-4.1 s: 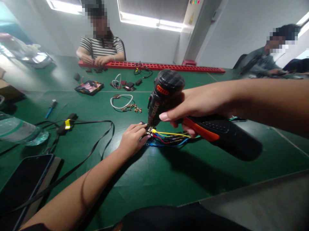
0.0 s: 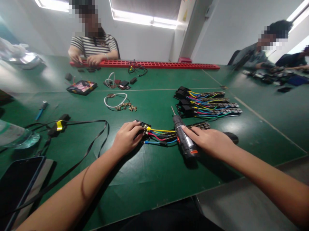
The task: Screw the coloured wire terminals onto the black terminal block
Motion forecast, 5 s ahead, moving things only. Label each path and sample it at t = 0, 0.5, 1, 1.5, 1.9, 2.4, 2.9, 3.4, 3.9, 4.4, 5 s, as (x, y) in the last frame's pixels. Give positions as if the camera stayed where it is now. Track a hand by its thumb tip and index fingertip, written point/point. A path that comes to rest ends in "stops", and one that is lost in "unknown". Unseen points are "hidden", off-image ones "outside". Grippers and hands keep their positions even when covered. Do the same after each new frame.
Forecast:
black and orange cordless drill: (187, 142) (187, 143) (187, 144) (188, 145) (185, 147) (186, 148) (184, 150) (185, 159) stops
right hand: (201, 136)/(183, 127) (199, 135)/(182, 127) (195, 142)/(183, 128) (193, 143)/(186, 128) (192, 145)/(184, 131) (193, 146)/(183, 130) (191, 149)/(183, 129) (195, 149)/(184, 130) (154, 130)/(157, 128) (150, 128)/(151, 129) (151, 128)/(152, 130)

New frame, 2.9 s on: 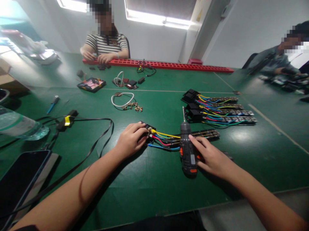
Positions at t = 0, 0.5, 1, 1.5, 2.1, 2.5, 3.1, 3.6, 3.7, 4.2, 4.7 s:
black and orange cordless drill: (189, 158) (189, 167) stops
right hand: (196, 157)/(189, 136) (201, 158)/(191, 137) (159, 134)/(162, 132) (155, 130)/(156, 132) stops

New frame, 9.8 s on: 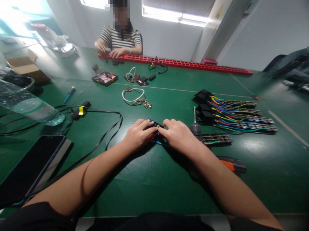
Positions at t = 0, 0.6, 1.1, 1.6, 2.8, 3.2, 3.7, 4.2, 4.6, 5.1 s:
black and orange cordless drill: (195, 171) (195, 171) (195, 171) (195, 171) (195, 171) (195, 171) (195, 171) (198, 158) (199, 158) (212, 150)
right hand: (164, 132)/(160, 130) (164, 132)/(160, 131) (164, 132)/(161, 131) (163, 133)/(160, 132) (163, 134)/(160, 132) (166, 134)/(163, 132) (228, 167)/(225, 152) (209, 159)/(207, 143) (211, 157)/(212, 141) unknown

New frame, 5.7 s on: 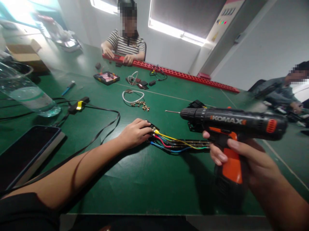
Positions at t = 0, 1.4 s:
black and orange cordless drill: (231, 127) (209, 127)
right hand: (224, 139)/(207, 134) (200, 146)/(202, 152)

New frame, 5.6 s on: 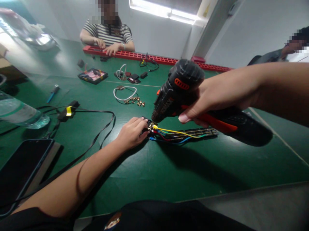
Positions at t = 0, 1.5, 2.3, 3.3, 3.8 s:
black and orange cordless drill: (181, 96) (182, 94) (182, 95) (178, 90) (176, 87)
right hand: (177, 121)/(174, 119) (168, 114)/(165, 112) (167, 116)/(164, 114) unknown

